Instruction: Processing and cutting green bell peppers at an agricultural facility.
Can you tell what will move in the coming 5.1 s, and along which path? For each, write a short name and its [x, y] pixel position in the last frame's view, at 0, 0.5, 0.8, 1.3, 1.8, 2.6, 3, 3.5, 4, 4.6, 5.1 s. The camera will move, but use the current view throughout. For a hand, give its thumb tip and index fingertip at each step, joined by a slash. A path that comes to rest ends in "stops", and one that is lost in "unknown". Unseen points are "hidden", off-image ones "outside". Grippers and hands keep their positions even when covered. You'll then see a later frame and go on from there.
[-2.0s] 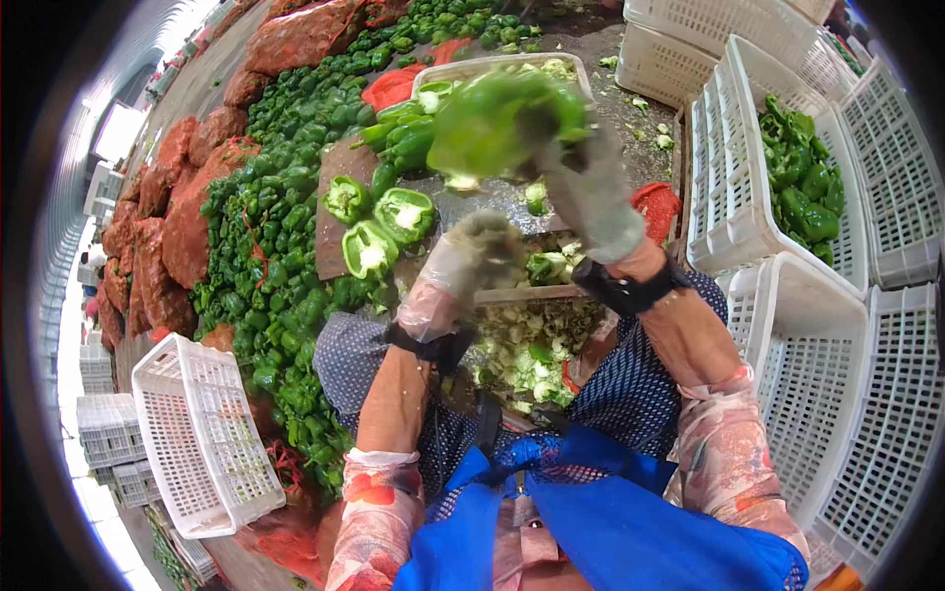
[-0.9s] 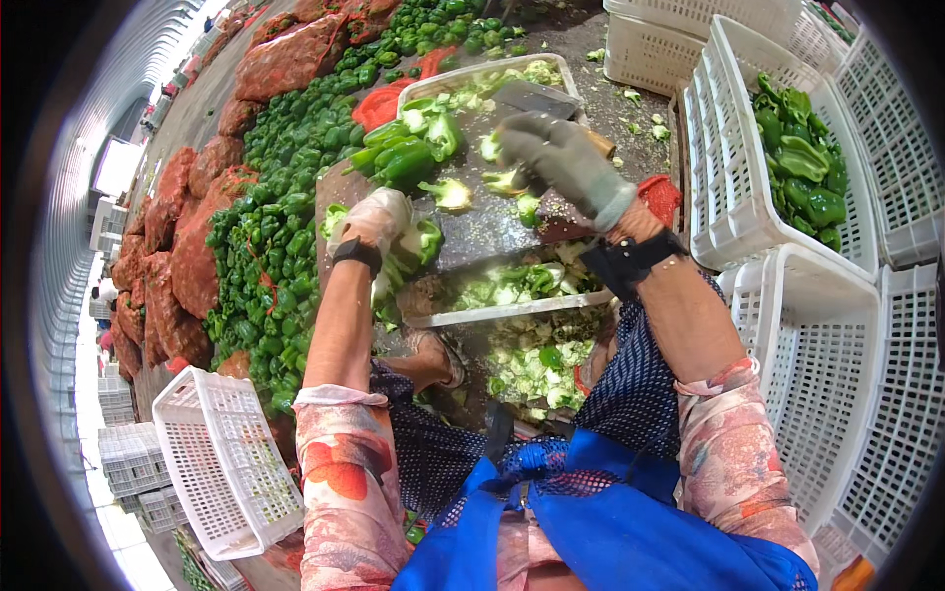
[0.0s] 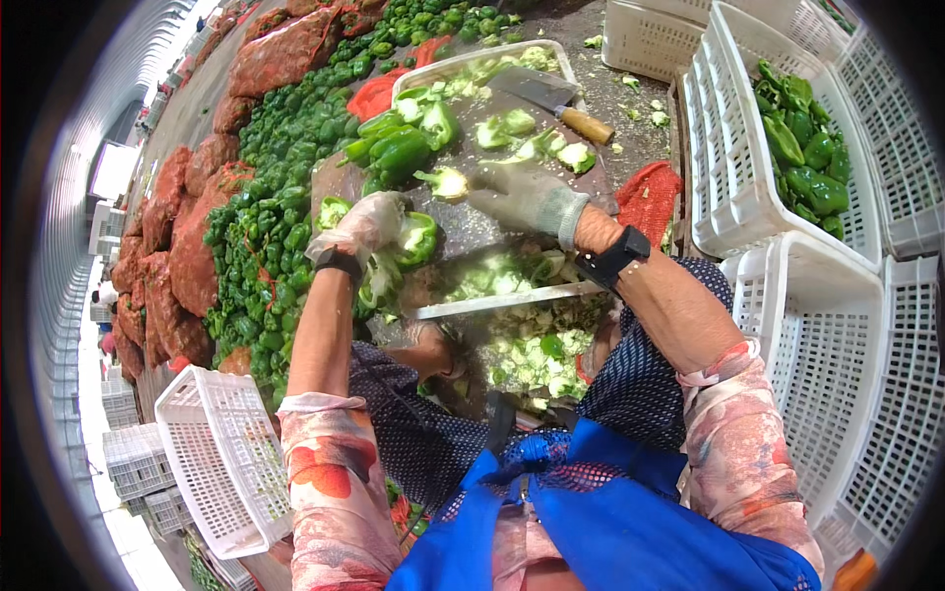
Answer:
cut green bell pepper with white core: [415, 238] [410, 157] [422, 126] [426, 161] [348, 176] hidden hidden hidden hidden hidden hidden
long cut green bell pepper: [378, 282] [378, 282] hidden hidden hidden [374, 295] [418, 292] [420, 249] [419, 172] [433, 201] [422, 244]
left hand: [410, 223]/[401, 206] [394, 171]/[401, 171] [402, 165]/[397, 158] [438, 205]/[419, 180] [371, 191]/[367, 178] [342, 273]/[334, 265] [398, 268]/[393, 278] [419, 207]/[428, 204] [415, 180]/[421, 150] [454, 215]/[427, 168] [454, 253]/[446, 213]
right hand: [472, 195]/[479, 186] [460, 194]/[465, 181] [445, 156]/[436, 151] [428, 160]/[429, 163] [484, 182]/[487, 136] [706, 41]/[676, 25] [463, 215]/[469, 198] [484, 261]/[431, 232] [443, 187]/[443, 156] [445, 208]/[436, 172] [513, 201]/[495, 185]

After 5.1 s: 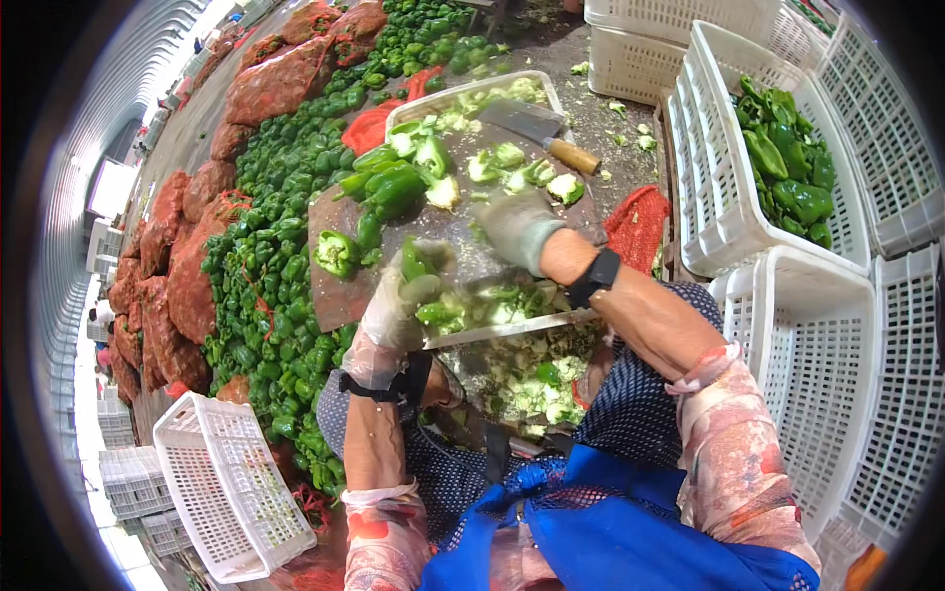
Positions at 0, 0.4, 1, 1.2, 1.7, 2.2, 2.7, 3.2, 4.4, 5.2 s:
long cut green bell pepper: [421, 278] [407, 254] [455, 220] [492, 172] hidden hidden hidden hidden hidden hidden
small cut green bell pepper: [337, 253] [337, 253] [337, 253] [337, 253] [338, 255] [396, 227] [412, 231] [415, 214] [399, 222] [409, 225]
left hand: [451, 286]/[443, 246] [416, 247]/[402, 215] [390, 231]/[423, 206] [337, 230]/[365, 208] [331, 238]/[334, 234] [394, 228]/[378, 196] [416, 243]/[410, 206] [445, 247]/[391, 179] [416, 252]/[380, 190] [391, 245]/[388, 214]
right hand: [507, 233]/[489, 217] [432, 287]/[420, 245] [481, 199]/[475, 187] [523, 158]/[517, 146] [585, 106]/[567, 110] [432, 223]/[434, 205] [433, 227]/[439, 196] [427, 210]/[414, 205] [416, 256]/[415, 222] [438, 227]/[446, 215]

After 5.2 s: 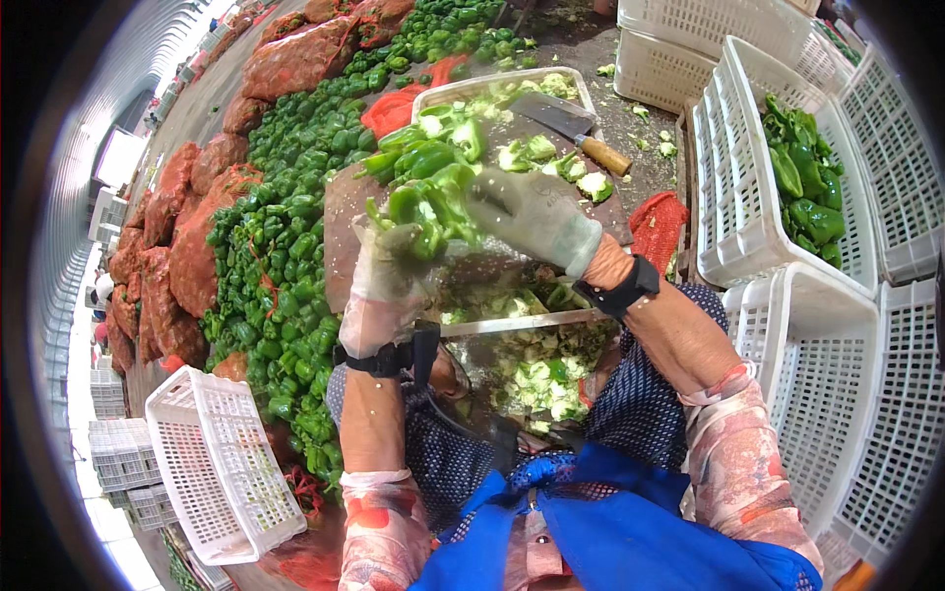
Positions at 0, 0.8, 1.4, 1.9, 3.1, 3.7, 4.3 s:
small cut green bell pepper: [433, 211] [420, 200] [481, 177] hidden hidden hidden hidden
green bell pepper half with white pith: [468, 139] [468, 139] [468, 139] [468, 139] [426, 181] [437, 185] [436, 225]
left hand: [418, 229]/[415, 197] [401, 223]/[414, 210] [413, 195]/[441, 166] [330, 212]/[351, 182] [344, 197]/[408, 162] [431, 198]/[428, 158] [430, 212]/[443, 184]
right hand: [468, 214]/[475, 202] [476, 217]/[466, 168] [533, 173]/[529, 173] [507, 145]/[508, 134] [448, 197]/[446, 161] [447, 203]/[440, 186] [447, 238]/[435, 204]

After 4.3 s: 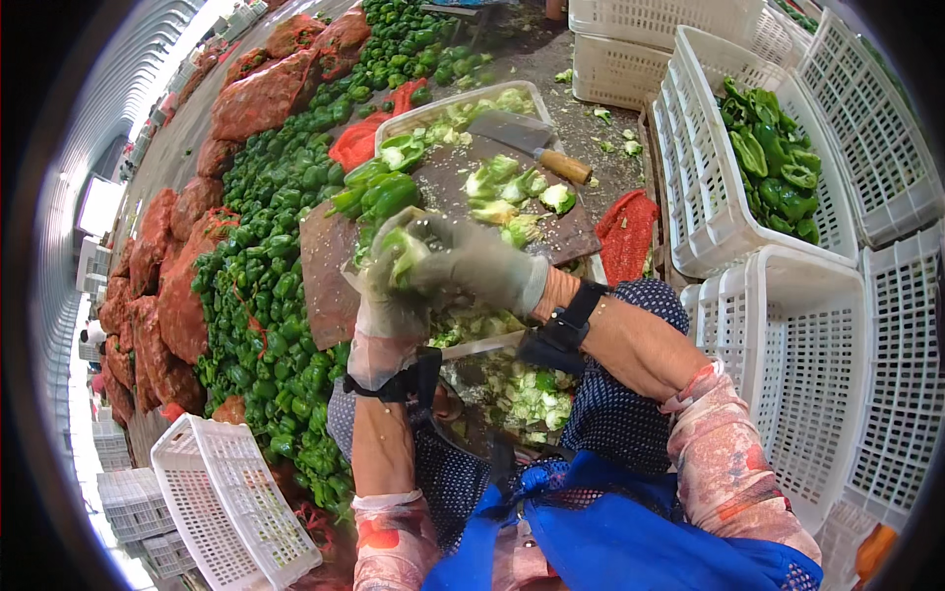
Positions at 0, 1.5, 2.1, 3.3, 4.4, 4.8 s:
large cut green bell pepper: [390, 197] [390, 197] [394, 189] [427, 194] [435, 240] [448, 200]
cut green bell pepper piece: [359, 198] [359, 198] [359, 198] [359, 198] [376, 212] [366, 178]
left hand: [394, 247]/[405, 216] [389, 237]/[411, 218] [404, 200]/[391, 178] [391, 220]/[384, 188] [383, 221]/[400, 215] [370, 204]/[373, 194]
right hand: [411, 272]/[398, 239] [438, 284]/[427, 240] [547, 143]/[534, 138] [443, 198]/[441, 189] [447, 216]/[442, 194] [464, 193]/[469, 167]

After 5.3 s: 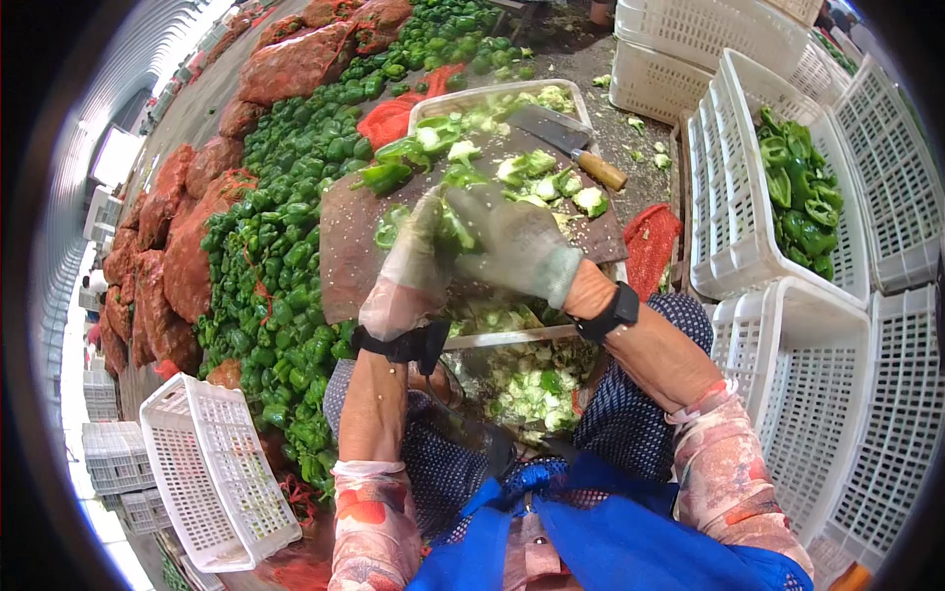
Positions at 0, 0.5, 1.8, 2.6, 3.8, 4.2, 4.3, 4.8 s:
cut green bell pepper piece: [450, 225] [442, 210] [460, 244] [472, 271] [422, 273] [443, 258] [458, 255] [474, 205]
left hand: [425, 196]/[449, 191] [435, 221]/[436, 176] [439, 255]/[460, 212] [413, 253]/[454, 212] [359, 259]/[404, 210] [440, 247]/[451, 219] [443, 236]/[447, 200] [424, 252]/[428, 220]
right hand: [461, 258]/[457, 190] [446, 243]/[463, 191] [451, 285]/[449, 219] [452, 291]/[453, 224] [490, 223]/[488, 189] [458, 277]/[450, 261] [486, 234]/[486, 219] [461, 240]/[456, 211]

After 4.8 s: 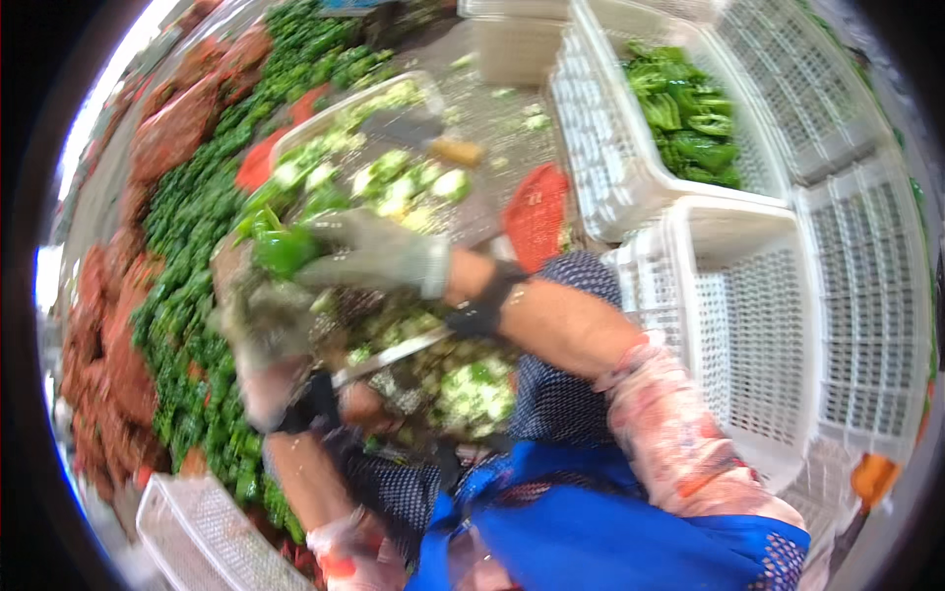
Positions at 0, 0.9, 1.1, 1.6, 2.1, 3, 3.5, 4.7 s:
large cut green bell pepper: [313, 218] [313, 218] [313, 218] [312, 228] [265, 225] [272, 264] [283, 248] [256, 275]
cut green bell pepper piece: [283, 248] [675, 50] hidden hidden hidden hidden hidden hidden
left hand: [288, 299]/[282, 266] [195, 324]/[206, 290] [164, 332]/[182, 288] [167, 307]/[190, 258] [202, 272]/[253, 214] [241, 279]/[281, 231] [286, 251]/[267, 217] [251, 277]/[250, 249]
right hand: [303, 280]/[296, 250] [604, 56]/[565, 48] [333, 146]/[335, 143] [326, 231]/[311, 205] [310, 176]/[290, 195] [315, 234]/[309, 248] [301, 258]/[320, 235] [310, 222]/[321, 165]

